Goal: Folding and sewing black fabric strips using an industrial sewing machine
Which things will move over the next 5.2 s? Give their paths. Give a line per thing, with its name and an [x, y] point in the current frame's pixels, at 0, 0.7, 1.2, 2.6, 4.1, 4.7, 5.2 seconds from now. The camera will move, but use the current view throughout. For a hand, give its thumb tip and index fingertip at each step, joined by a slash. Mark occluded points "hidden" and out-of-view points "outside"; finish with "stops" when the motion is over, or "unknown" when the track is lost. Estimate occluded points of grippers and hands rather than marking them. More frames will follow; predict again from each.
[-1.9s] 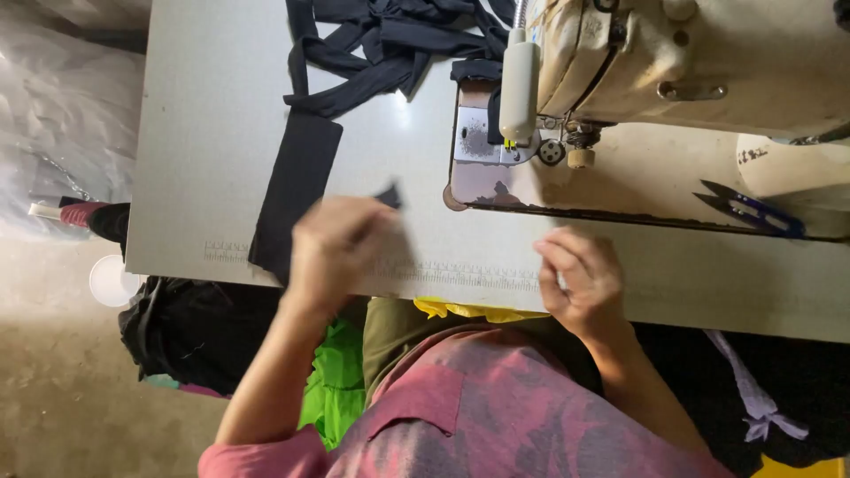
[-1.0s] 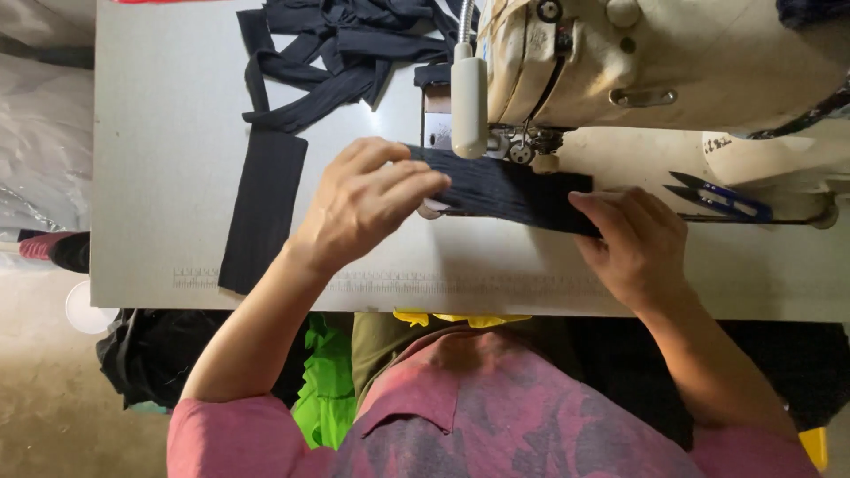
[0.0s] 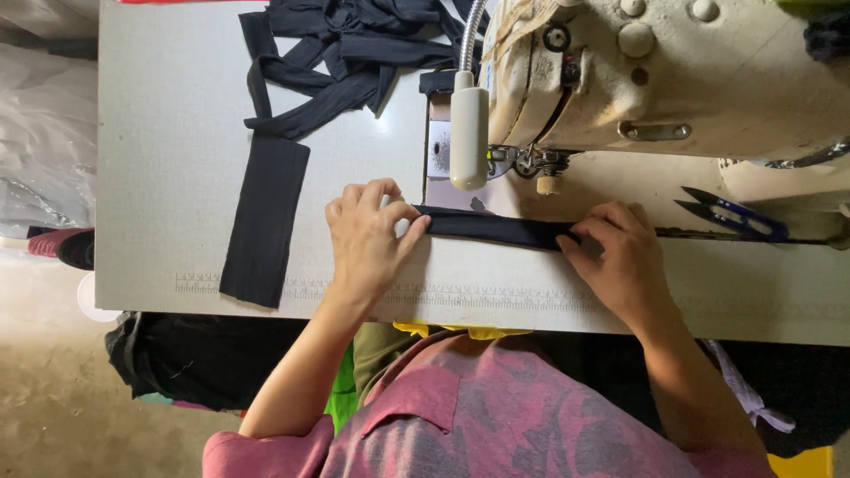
black fabric strip: [491, 228] [487, 255] [472, 249] [468, 244] [486, 196] [482, 184] [469, 207]
left hand: [423, 218]/[411, 225] [454, 152]/[445, 152] [458, 176]/[447, 179] [485, 189]/[466, 181] [473, 222]/[473, 216] [477, 242]/[478, 239] [470, 187]/[465, 176]
right hand: [560, 236]/[579, 236] [475, 230]/[477, 192] [475, 216]/[476, 184] unknown

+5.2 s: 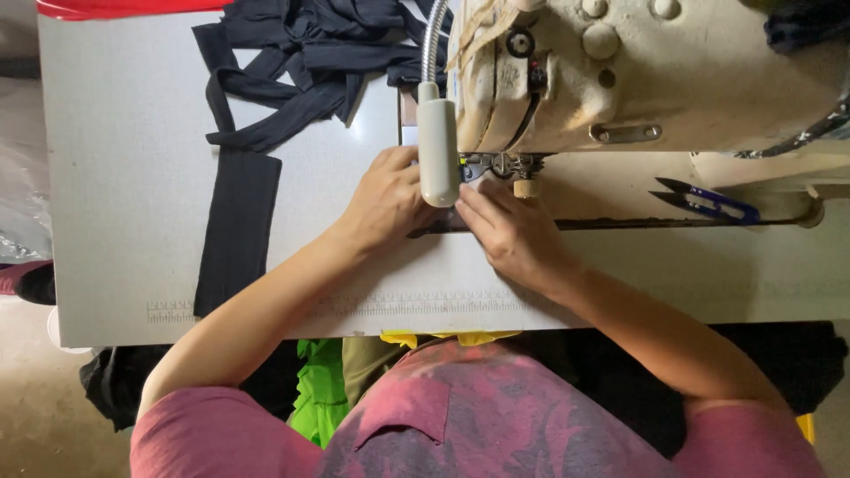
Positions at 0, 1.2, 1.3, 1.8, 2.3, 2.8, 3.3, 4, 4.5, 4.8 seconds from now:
black fabric strip: [238, 230] [238, 230] [238, 230] [243, 260] [467, 375] [459, 284] [466, 259] [455, 238] [478, 255] [466, 251]
left hand: [446, 192]/[441, 181] [436, 176]/[422, 180] [416, 183]/[402, 187] [236, 219]/[226, 227] [445, 358]/[439, 349] [392, 274]/[393, 269] [395, 269]/[401, 262] [390, 236]/[381, 226] [438, 151]/[436, 149] [435, 144]/[442, 133]
right hand: [479, 215]/[454, 199] [785, 208]/[831, 192] [775, 210]/[824, 198] [639, 256]/[678, 245] [438, 365]/[441, 318] [524, 283]/[528, 272] [536, 271]/[534, 269] [528, 236]/[522, 222] [459, 224]/[458, 197] [459, 215]/[454, 198]

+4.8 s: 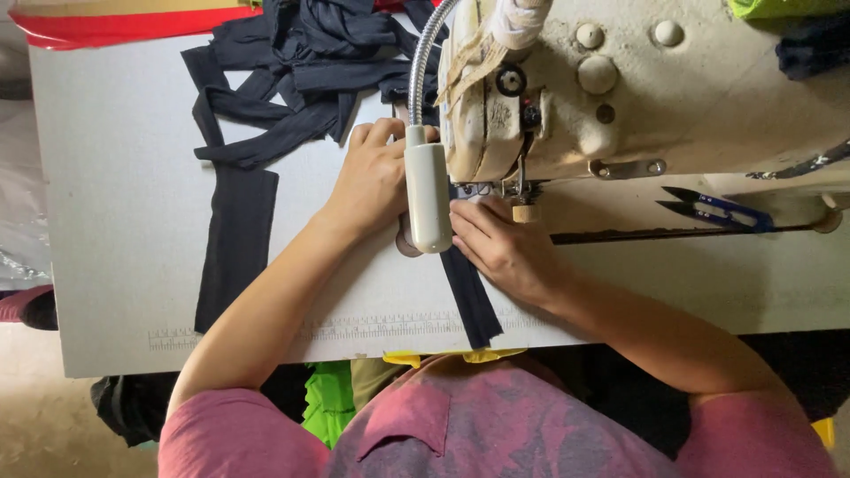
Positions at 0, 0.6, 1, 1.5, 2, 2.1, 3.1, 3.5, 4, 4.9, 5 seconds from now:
black fabric strip: [462, 276] [451, 274] [449, 279] [456, 271] [449, 262] [450, 264] [451, 252] [447, 243] [446, 234] [421, 139] [421, 132]
left hand: [429, 162]/[435, 150] [438, 180]/[437, 178] [447, 217]/[440, 213] [450, 212]/[445, 208] [443, 333]/[443, 323] [448, 337]/[448, 325] [456, 261]/[458, 240] [449, 201]/[432, 177] [450, 222]/[448, 222] [452, 206]/[439, 197] [449, 206]/[436, 197]
right hand: [456, 234]/[450, 216] [456, 229]/[459, 209] [631, 237]/[651, 212] [763, 231]/[816, 214] [467, 361]/[462, 331] [465, 366]/[463, 333] [454, 316]/[457, 277] [448, 254]/[457, 220] [468, 242]/[457, 229] [772, 228]/[816, 200] [801, 225]/[848, 203]

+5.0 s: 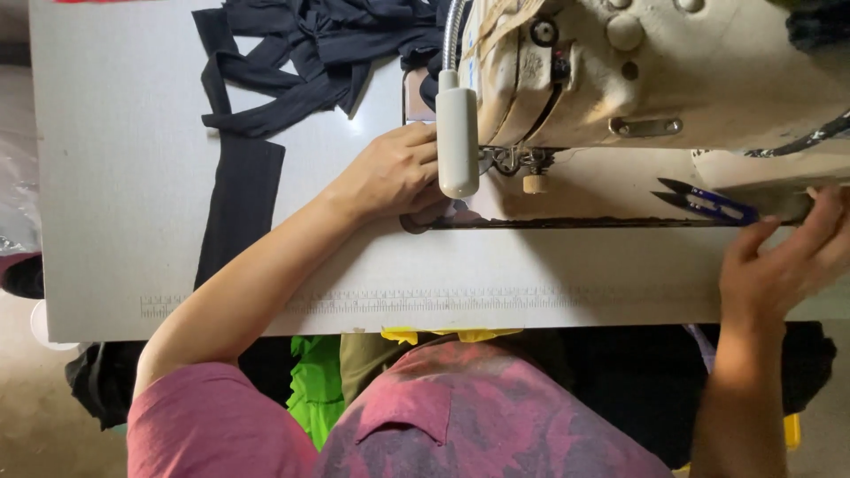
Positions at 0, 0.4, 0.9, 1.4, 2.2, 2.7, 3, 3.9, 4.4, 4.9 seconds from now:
black fabric strip: [433, 104] [422, 98] [411, 92] stops
black fabric strip: [242, 212] [242, 212] [242, 212] [273, 239] [441, 283] [447, 250] [458, 259] [463, 249] [446, 255] [446, 264]
pile of sewn black strips: [308, 48] [308, 48] [302, 53] [285, 52] stops
left hand: [454, 183]/[441, 173] [442, 140]/[440, 134] [247, 52]/[252, 62] [287, 226]/[280, 231] [472, 237]/[463, 220] [379, 245]/[389, 239] [382, 281]/[396, 276] [390, 240]/[385, 234] [433, 133]/[427, 128] [434, 160]/[416, 167]
right hand: [782, 214]/[827, 190] [781, 221]/[791, 199] [746, 216]/[796, 201] [581, 472]/[512, 432] [459, 297]/[493, 248] [513, 277]/[502, 259] [540, 278]/[529, 268] [535, 256]/[530, 253] [448, 230]/[451, 205] [452, 230]/[461, 219]

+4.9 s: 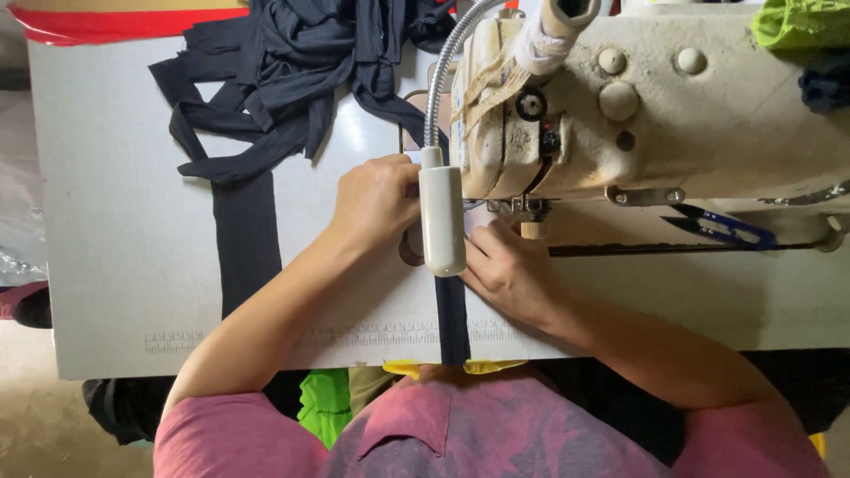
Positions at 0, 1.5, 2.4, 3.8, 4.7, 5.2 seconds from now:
black fabric strip: [450, 292] [442, 283] [449, 283] [453, 254] [461, 240] [460, 226]
left hand: [434, 191]/[416, 198] [434, 223]/[442, 215] [464, 224]/[449, 221] [440, 180]/[433, 161] [458, 291]/[460, 286] [453, 257]/[454, 245]
right hand: [455, 262]/[465, 249] [454, 252]/[461, 216] [776, 244]/outside [457, 256]/[466, 218] [499, 307]/[476, 284] [487, 293]/[460, 270]

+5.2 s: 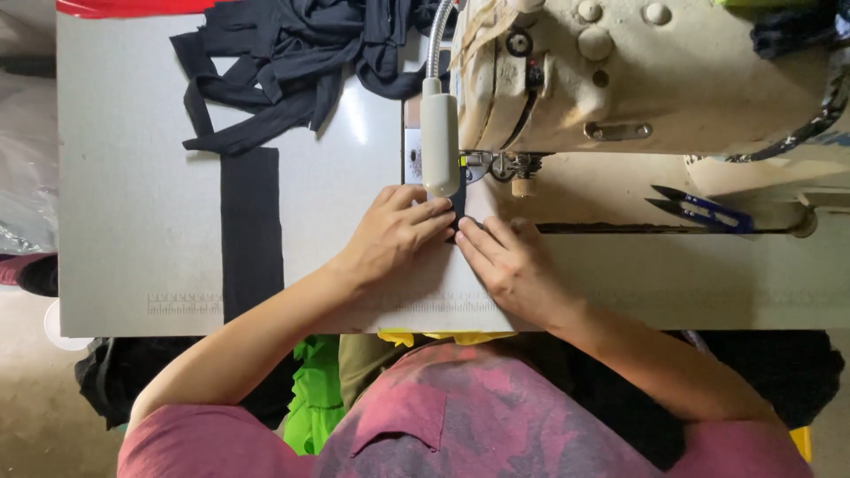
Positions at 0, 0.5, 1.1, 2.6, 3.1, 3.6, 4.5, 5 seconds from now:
black fabric strip: [458, 186] [449, 198] [432, 119] [420, 119] stops
black fabric strip: [251, 235] [251, 235] [251, 235] [246, 224] [248, 247] [193, 213] [498, 368] [499, 313]
left hand: [450, 224]/[452, 214] [448, 176]/[443, 170] [444, 175]/[443, 172] [285, 273]/[242, 234] [257, 185]/[239, 185] [170, 161]/[179, 179] [473, 396]/[460, 387] [430, 306]/[443, 295]
right hand: [481, 256]/[457, 235] [490, 194]/[469, 178] [773, 221]/[794, 198] unknown

